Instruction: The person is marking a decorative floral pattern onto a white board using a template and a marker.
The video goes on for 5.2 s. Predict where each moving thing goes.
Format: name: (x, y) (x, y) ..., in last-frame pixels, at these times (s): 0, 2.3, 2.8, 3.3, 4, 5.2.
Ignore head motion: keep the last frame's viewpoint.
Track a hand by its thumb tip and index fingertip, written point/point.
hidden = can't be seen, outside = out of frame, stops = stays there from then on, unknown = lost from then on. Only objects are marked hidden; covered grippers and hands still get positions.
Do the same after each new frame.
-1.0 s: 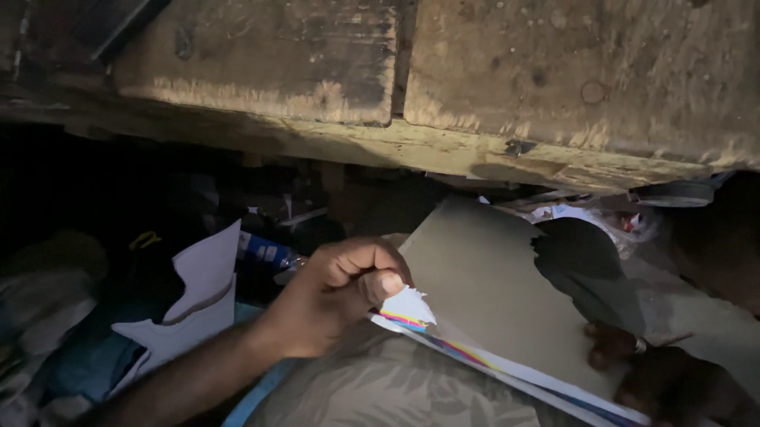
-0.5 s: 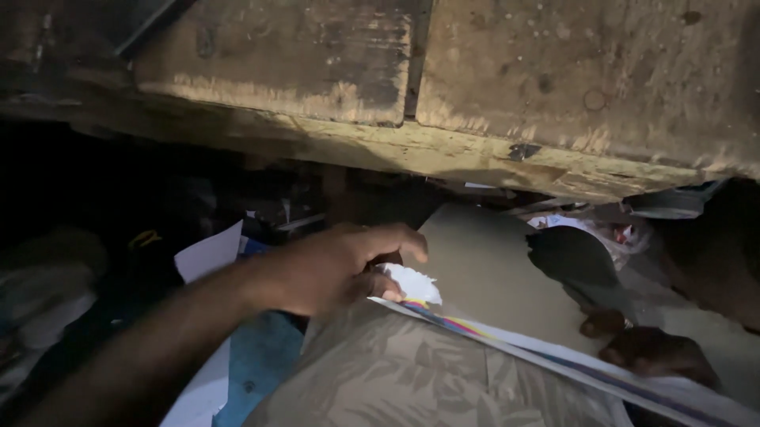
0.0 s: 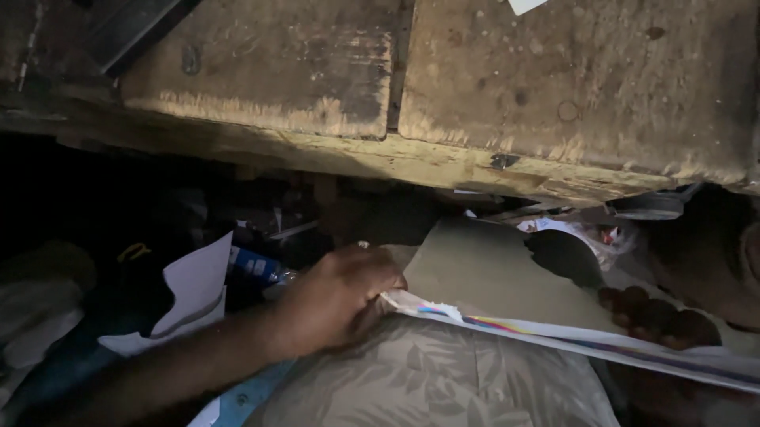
white board with curved cut edge: (511, 291) (513, 288) (511, 288) (523, 297) (532, 293) (558, 293)
left hand: (386, 303)/(393, 291) (407, 286)/(396, 282) (416, 288)/(406, 273) (423, 331)/(447, 319) (426, 303)/(451, 285) (492, 301)/(510, 285)

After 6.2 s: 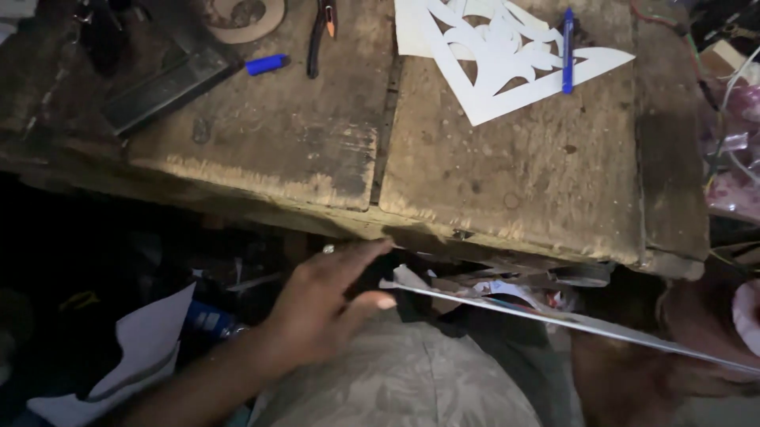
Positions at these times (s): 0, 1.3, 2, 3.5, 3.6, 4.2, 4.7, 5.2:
white board with curved cut edge: (546, 316) (630, 397) (627, 395) (617, 380) (616, 381) (603, 384) stops
left hand: (394, 305)/(397, 245) outside/(550, 413) outside outside/(587, 419) (577, 424)/(589, 415) outside outside/(567, 412) outside/(549, 408)
right hand: (665, 413)/(638, 381) outside outside/(754, 396) outside/(737, 391) outside/(735, 393) outside/(722, 401) outside/(727, 395) outside/(728, 399)

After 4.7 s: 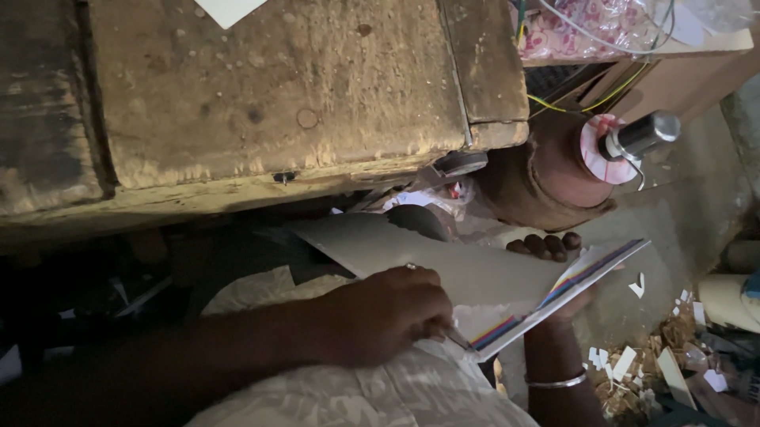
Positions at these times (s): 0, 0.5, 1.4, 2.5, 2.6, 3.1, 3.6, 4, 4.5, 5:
white board with curved cut edge: (475, 275) (476, 276) (478, 279) (480, 270) (485, 268) (495, 279) (507, 290) (405, 259) stops
left hand: (436, 342)/(438, 325) (430, 344)/(422, 326) (421, 331)/(432, 324) (461, 326)/(459, 309) (466, 317)/(458, 305) (517, 252)/(504, 255) (537, 249)/(524, 248) (539, 250)/(520, 251) (538, 248)/(516, 248) (531, 270)/(536, 246)
right hand: (604, 270)/(574, 248) (614, 268)/(576, 250) (580, 243)/(570, 267) (602, 266)/(576, 251) (603, 267)/(578, 249) (606, 314)/(628, 303) (549, 264)/(549, 272) (558, 257)/(564, 227) (545, 274)/(556, 259) (548, 269)/(550, 260)

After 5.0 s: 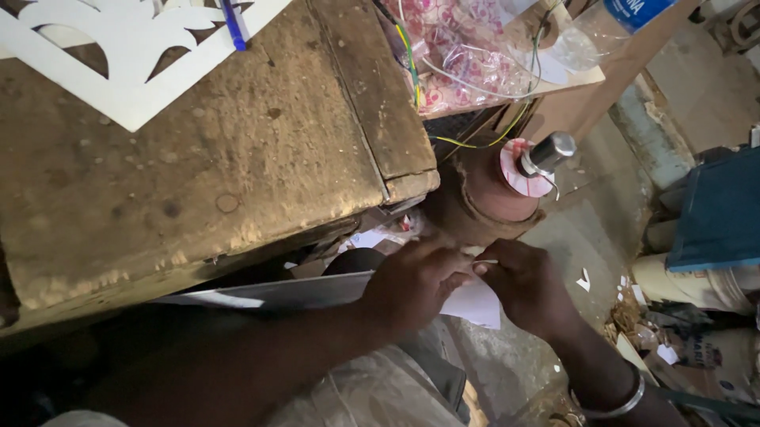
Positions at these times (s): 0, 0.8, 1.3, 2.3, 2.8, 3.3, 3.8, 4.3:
white board with curved cut edge: (350, 291) (345, 288) (338, 282) (417, 293) stops
left hand: (462, 277)/(461, 256) (454, 274)/(450, 258) (451, 270)/(450, 253) (420, 272)/(410, 270) (403, 273)/(405, 259) (393, 274)/(396, 271) (393, 274)/(398, 268) (402, 271)/(397, 264)
right hand: (481, 272)/(480, 263) (476, 267)/(476, 260) (475, 268)/(465, 253) (458, 266)/(438, 250) (445, 266)/(432, 259) (468, 260)/(464, 249) (463, 263)/(452, 250) (490, 259)/(481, 248)

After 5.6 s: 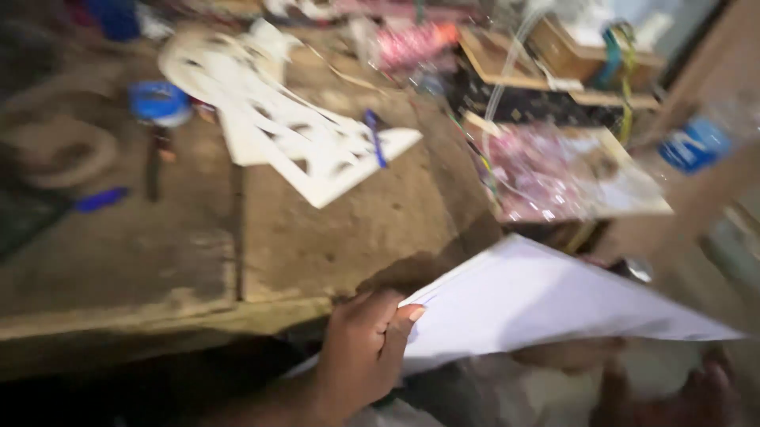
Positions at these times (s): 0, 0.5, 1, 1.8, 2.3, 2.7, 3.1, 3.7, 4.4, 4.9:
white board with curved cut edge: (522, 302) (425, 227) (409, 229) (399, 187) (340, 238) (238, 315) (207, 326) (225, 302) (240, 298) (250, 276)
white triangular floral stencil: (318, 148) (318, 148) (318, 148) (318, 148) (318, 148) (318, 148) (318, 148) (255, 146) (253, 135) (238, 129)
left hand: (416, 312)/(405, 319) (270, 255)/(288, 283) (292, 266)/(303, 269) (184, 243)/(52, 110) (230, 314)/(209, 253) (120, 352)/(153, 337) (42, 366)/(109, 363) (71, 341)/(129, 346) (129, 357)/(155, 348) (155, 345)/(185, 334)

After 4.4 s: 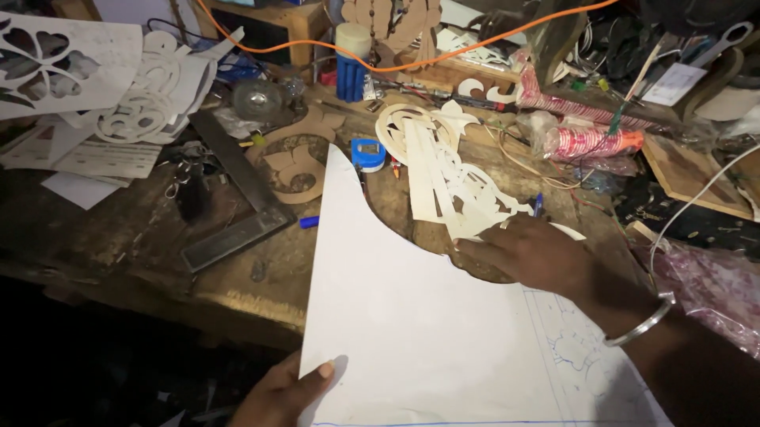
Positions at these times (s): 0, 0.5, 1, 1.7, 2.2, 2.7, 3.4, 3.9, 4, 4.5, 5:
white board with curved cut edge: (433, 338) (446, 322) (442, 329) (443, 330) (447, 321) stops
white triangular floral stencil: (481, 204) (463, 198) (452, 201) (462, 202) (465, 197) (472, 192) (482, 186) (483, 179) (486, 179) (546, 179) (588, 197)
cream scroll-pattern stencil: (427, 190) (427, 190) (427, 190) (427, 190) (427, 190) (427, 190) (427, 190) (430, 169) (430, 167) (467, 194) (472, 216)
round cream cutout stencil: (406, 128) (406, 128) (406, 128) (406, 128) (406, 128) (406, 128) (406, 128) (409, 114) (409, 110) (455, 136) (477, 167)
left hand: (340, 349)/(339, 348) (357, 349)/(365, 346) (352, 362)/(331, 328) (356, 373)/(341, 314) (348, 341)/(348, 315) (337, 330)/(336, 314) (332, 323)/(334, 312) (328, 337)/(327, 321) (328, 341)/(330, 323) (328, 338)/(334, 313) (324, 335)/(323, 316)
right hand: (498, 257)/(461, 243) (483, 259)/(459, 236) (489, 258)/(455, 239) (496, 254)/(460, 228) (494, 244)/(467, 225) (471, 255)/(454, 224) (504, 175)/(511, 144) (498, 153)/(497, 136) (508, 144)/(507, 126) (548, 140)/(543, 123) (584, 160)/(572, 155)

